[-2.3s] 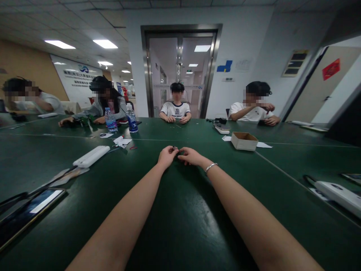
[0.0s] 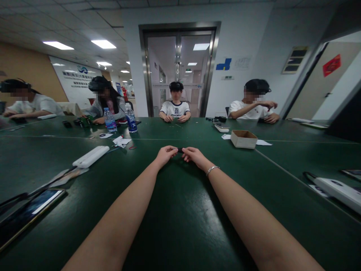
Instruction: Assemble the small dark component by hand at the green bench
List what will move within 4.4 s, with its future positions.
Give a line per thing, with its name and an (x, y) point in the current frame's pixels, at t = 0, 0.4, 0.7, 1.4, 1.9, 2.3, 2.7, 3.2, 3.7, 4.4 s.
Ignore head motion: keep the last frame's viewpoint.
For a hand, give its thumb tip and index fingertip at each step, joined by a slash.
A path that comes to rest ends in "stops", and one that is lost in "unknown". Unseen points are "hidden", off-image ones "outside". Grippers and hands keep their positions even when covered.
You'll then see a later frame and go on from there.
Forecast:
left hand: (179, 150)/(178, 150) (179, 148)/(177, 152) (179, 147)/(177, 153) (177, 147)/(176, 155) (176, 146)/(174, 158) (177, 147)/(175, 154) (174, 147)/(175, 150) stops

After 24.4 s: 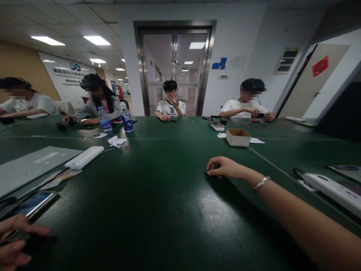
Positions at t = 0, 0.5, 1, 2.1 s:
small dark component: (214, 167) (179, 155) (176, 152) (175, 152)
right hand: (208, 175)/(209, 172) (178, 161)/(179, 159) (172, 157)/(175, 156) (177, 155)/(176, 151)

